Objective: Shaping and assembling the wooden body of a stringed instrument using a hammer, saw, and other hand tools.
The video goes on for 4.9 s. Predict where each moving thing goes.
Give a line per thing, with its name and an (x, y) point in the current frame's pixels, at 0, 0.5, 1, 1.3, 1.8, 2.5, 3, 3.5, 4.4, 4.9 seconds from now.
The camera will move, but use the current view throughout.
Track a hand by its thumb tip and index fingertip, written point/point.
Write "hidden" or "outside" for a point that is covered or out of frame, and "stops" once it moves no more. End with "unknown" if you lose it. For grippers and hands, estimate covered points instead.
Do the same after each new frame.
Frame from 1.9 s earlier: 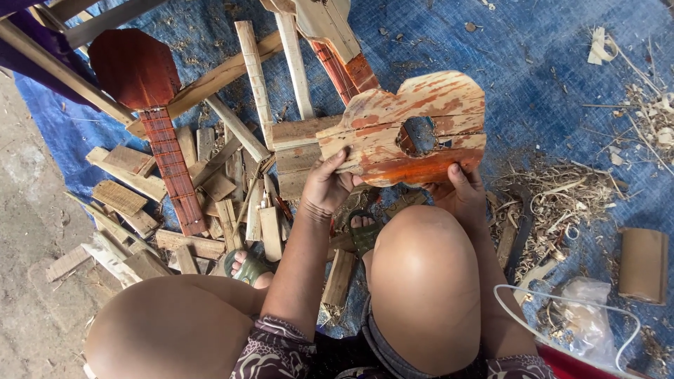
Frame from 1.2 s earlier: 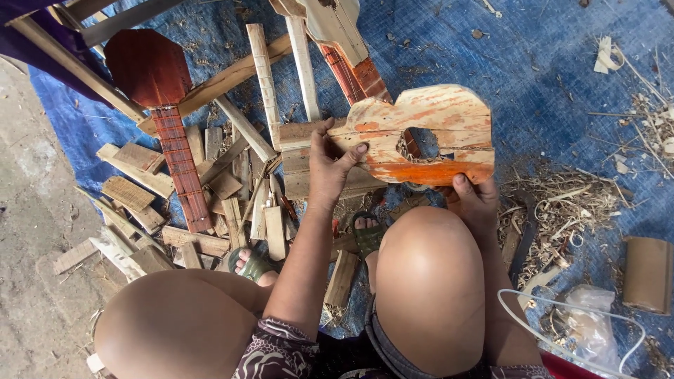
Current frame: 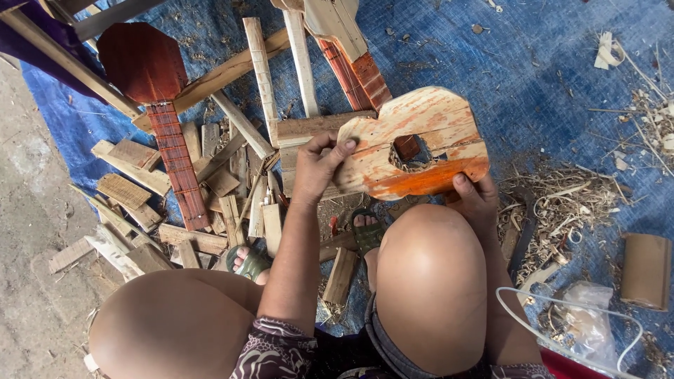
guitar-shaped wooden panel with sound hole: (411, 144) (406, 149) (395, 155) (361, 155) (360, 179) (385, 166) (394, 145) (359, 138) (317, 152) (315, 153)
left hand: (357, 146)/(349, 144) (353, 162)/(351, 153) (348, 185)/(349, 168) (331, 184)/(329, 173) (314, 204)/(317, 189) (305, 192)/(324, 172) (338, 169)/(335, 155) (321, 162)/(313, 154) (305, 168)/(297, 162) (304, 169)/(290, 171)
right hand: (460, 184)/(461, 171) (456, 174)/(457, 158) (451, 172)/(454, 156) (456, 175)/(451, 160) (438, 184)/(422, 173) (448, 181)/(443, 172) (452, 179)/(448, 168) (440, 187)/(434, 168) (443, 179)/(433, 174) (450, 187)/(445, 181)

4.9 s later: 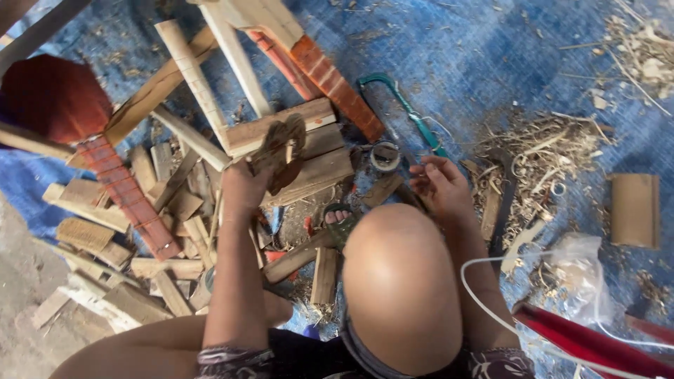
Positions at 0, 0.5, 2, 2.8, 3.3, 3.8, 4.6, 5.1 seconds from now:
guitar-shaped wooden panel with sound hole: (280, 151) (291, 143) (284, 165) (294, 172) (290, 163) (289, 166) (293, 165) (296, 166)
teal hacksaw: (404, 116) (404, 116) (404, 116) (404, 116) (404, 116) (444, 154) (491, 195) (497, 185)
small yellowish wood block: hidden (435, 208) (430, 221) (425, 260) (424, 280) stops
left hand: (271, 171)/(257, 175) (280, 157)/(262, 159) (279, 177)/(257, 173) (275, 179)/(268, 165) (269, 175)/(258, 173) (269, 175)/(260, 169) (274, 178)/(264, 173) (271, 182)/(262, 177)
right hand: (431, 169)/(425, 162) (411, 242)/(434, 220) (435, 249)/(443, 227) (425, 288)/(430, 277) (456, 214)/(481, 210) (454, 207)/(452, 210) (486, 252)/(481, 253) (433, 223)/(447, 193)

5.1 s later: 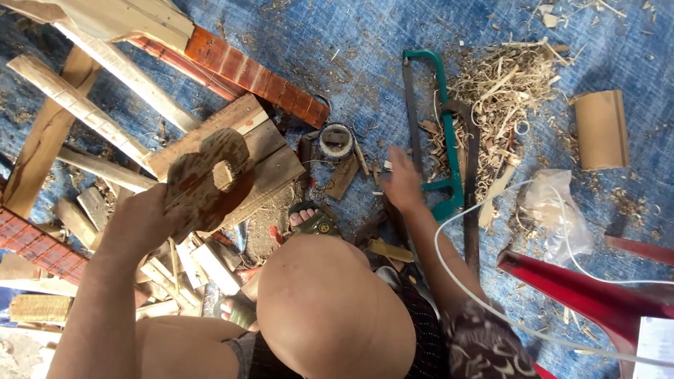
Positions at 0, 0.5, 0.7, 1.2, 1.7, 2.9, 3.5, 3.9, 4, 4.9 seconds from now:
guitar-shaped wooden panel with sound hole: (209, 181) (206, 183) (201, 189) (200, 186) (198, 186) (203, 181) (206, 181) (206, 183) (206, 185) (191, 191)
long-handled curved billhook knife: (471, 184) (471, 184) (471, 184) (471, 184) (471, 184) (471, 184) (471, 184) (471, 184) (471, 184) (453, 186)
small yellowish wood block: (391, 251) (391, 251) (391, 251) (391, 251) (391, 251) (391, 251) (425, 194) (410, 200) stops
left hand: (183, 210)/(174, 207) (177, 209)/(171, 215) (172, 214)/(167, 217) (166, 215)/(164, 212) (165, 217)/(158, 213) (169, 211)/(160, 203) (173, 213)/(161, 207) (174, 216)/(168, 215) (173, 218)/(170, 217) (168, 209)/(164, 220)
right hand: (388, 182)/(391, 146) (408, 171)/(407, 146) (438, 183)/(431, 149) (501, 155)/(503, 129) (403, 192)/(409, 174) (461, 180)/(465, 180) (421, 215)/(436, 200) (392, 253)/(397, 238) (398, 248)/(404, 231) (469, 215)/(480, 210)

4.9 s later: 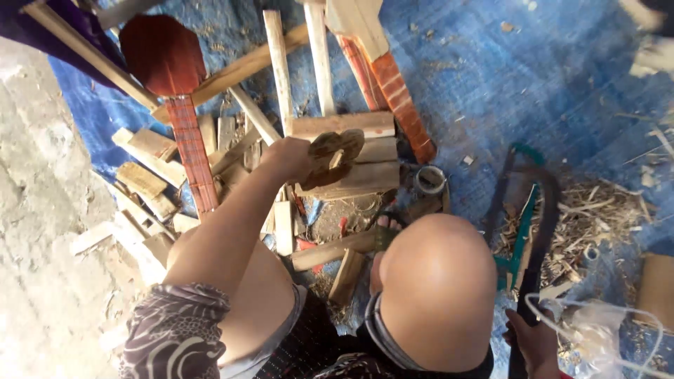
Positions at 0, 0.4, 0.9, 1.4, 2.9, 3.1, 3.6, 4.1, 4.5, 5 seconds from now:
guitar-shaped wooden panel with sound hole: (332, 158) (330, 166) (320, 165) (327, 173) (328, 171) (329, 174) (330, 170) (331, 170) (330, 172) (333, 165)
long-handled curved billhook knife: (534, 268) (643, 264) (401, 222) (350, 186) (346, 192) (347, 186) (349, 184) (346, 191) stops
left hand: (312, 159)/(299, 165) (305, 166)/(302, 169) (292, 169)/(293, 166) (305, 176)/(299, 173) (302, 171)/(299, 174) (303, 171)/(301, 174) (303, 171)/(300, 172) (301, 170)/(300, 174) (301, 172)/(301, 175) (306, 185)/(303, 190)
right hand: (514, 313)/(526, 315) (585, 357)/(591, 320) (407, 257)/(395, 226) (360, 212)/(364, 212) (354, 209)/(359, 222) (349, 209)/(359, 230) (348, 213)/(355, 226) (354, 210)/(362, 222) stops

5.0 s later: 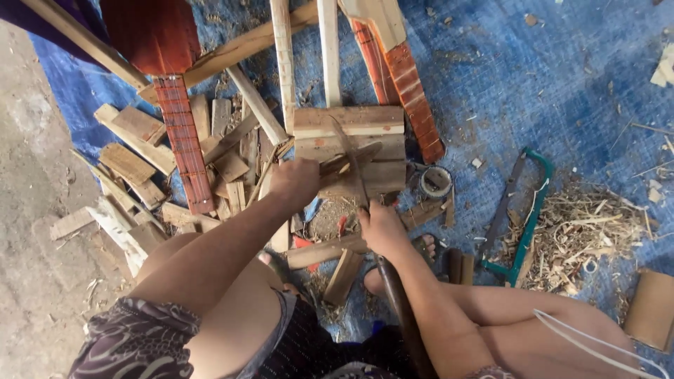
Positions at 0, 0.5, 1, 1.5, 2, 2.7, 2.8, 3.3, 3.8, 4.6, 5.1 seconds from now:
long-handled curved billhook knife: (363, 196) (363, 201) (372, 191) (376, 196) (373, 196) (374, 199) (372, 197) (359, 202) (371, 197) (380, 198) (380, 201)
left hand: (312, 183)/(309, 188) (310, 179)/(307, 186) (309, 173)/(309, 179) (307, 167)/(306, 174) (305, 162)/(303, 169) (304, 163)/(303, 170) (305, 163)/(304, 170) (304, 164)/(301, 171) (305, 163)/(301, 171) (303, 156)/(299, 165) (350, 154)/(322, 156)
right hand: (362, 211)/(368, 223) (366, 209)/(375, 218) (369, 207)/(374, 221) (365, 210)/(373, 227) (364, 210)/(373, 225) (364, 216)/(372, 237) (358, 218)/(370, 236) (356, 214)/(362, 227) (366, 215)/(376, 220) (372, 214)/(377, 225) (374, 220)/(376, 224)

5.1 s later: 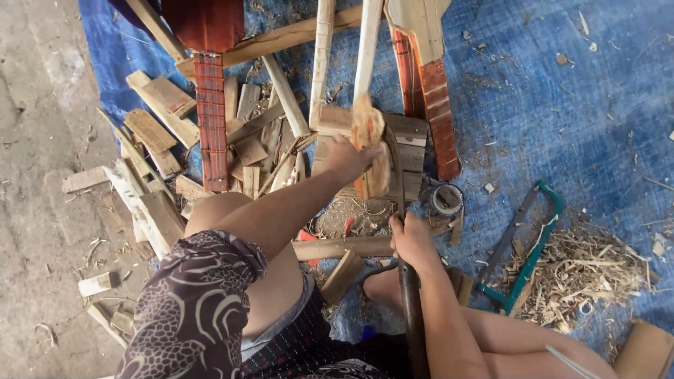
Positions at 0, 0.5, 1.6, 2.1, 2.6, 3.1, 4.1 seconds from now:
guitar-shaped wooden panel with sound hole: (368, 147) (343, 150) (370, 168) (370, 167) (378, 163) (380, 174) (379, 171)
long-handled curved billhook knife: (401, 202) (383, 211) (383, 203) (392, 198) (380, 196) (383, 203) (388, 205)
left hand: (380, 152)/(351, 150) (382, 182)/(348, 152) (350, 171)/(348, 169) (350, 172)/(350, 171) (354, 170)/(353, 172) (359, 174)/(357, 179) (352, 175)/(347, 176)
right hand: (394, 220)/(394, 225) (377, 230)/(371, 237) (383, 220)/(392, 219) (385, 218)/(394, 221) (383, 217)/(392, 217) (384, 217)/(392, 219) (386, 226)/(396, 218)

